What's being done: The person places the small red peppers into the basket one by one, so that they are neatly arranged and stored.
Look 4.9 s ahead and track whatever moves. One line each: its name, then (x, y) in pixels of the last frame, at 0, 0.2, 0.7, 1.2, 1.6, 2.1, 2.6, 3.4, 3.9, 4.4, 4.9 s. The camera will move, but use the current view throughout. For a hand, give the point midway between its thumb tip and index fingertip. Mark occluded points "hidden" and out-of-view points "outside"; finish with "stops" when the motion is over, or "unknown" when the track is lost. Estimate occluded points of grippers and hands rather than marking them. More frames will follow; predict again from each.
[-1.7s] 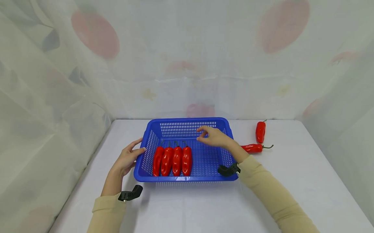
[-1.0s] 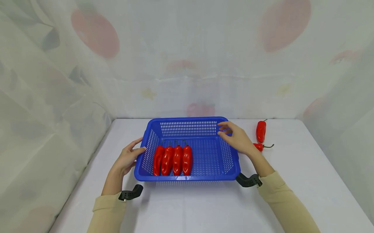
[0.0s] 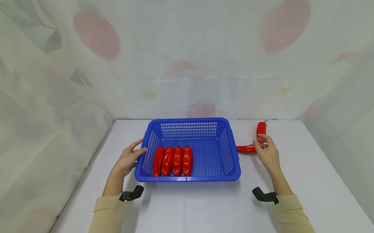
small red pepper: (250, 149) (250, 149) (250, 149) (250, 149) (251, 150) (251, 151) (251, 150) (248, 156) stops
right hand: (254, 139) (258, 140) (260, 147) (258, 146) (257, 148) (258, 147) (255, 143) (247, 146) (248, 146) (248, 146) (245, 149)

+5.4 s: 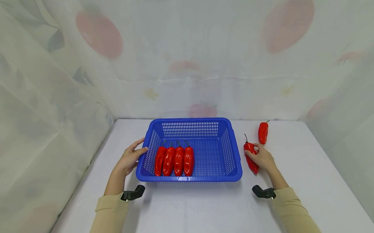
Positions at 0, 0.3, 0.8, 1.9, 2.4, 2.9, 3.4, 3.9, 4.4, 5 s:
small red pepper: (251, 158) (251, 158) (252, 152) (244, 137) (233, 135) (222, 138) (214, 141) (207, 144) (204, 148) (201, 154)
right hand: (247, 150) (247, 149) (248, 143) (241, 127) (229, 125) (219, 127) (211, 131) (204, 134) (200, 138) (198, 144)

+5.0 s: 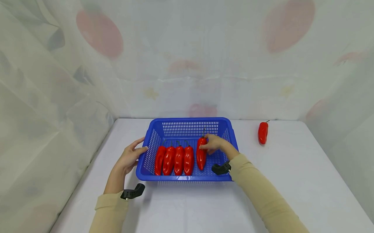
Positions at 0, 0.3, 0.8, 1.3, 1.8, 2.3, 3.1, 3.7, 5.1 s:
small red pepper: (201, 153) (200, 156) (199, 158) stops
right hand: (198, 143) (197, 146) (196, 148) (195, 153) (196, 153) (198, 146) (203, 127) (221, 112) (263, 119)

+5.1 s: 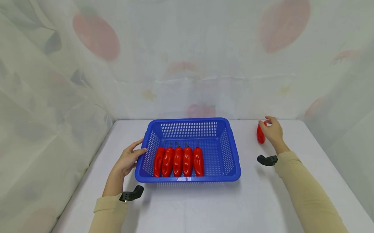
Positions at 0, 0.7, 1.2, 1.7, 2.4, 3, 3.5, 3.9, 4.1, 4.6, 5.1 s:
small red pepper: (261, 133) (261, 132) (261, 132) (260, 133) (257, 138) (258, 137) (254, 131) (248, 128) (245, 126) (237, 125) (224, 128)
right hand: (261, 119) (266, 129) (263, 130) (260, 133) (258, 138) (258, 137) (254, 131) (248, 126) (245, 124) (235, 124) (223, 127)

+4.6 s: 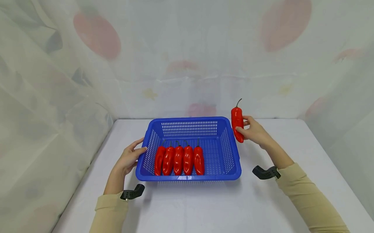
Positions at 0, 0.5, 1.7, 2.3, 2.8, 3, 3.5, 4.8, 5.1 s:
small red pepper: (237, 124) (225, 128) (211, 140) (208, 146) (208, 151) (209, 154) (209, 158) stops
right hand: (236, 123) (223, 126) (208, 139) (205, 146) (206, 152) (206, 154) (206, 157) (205, 151) (205, 153)

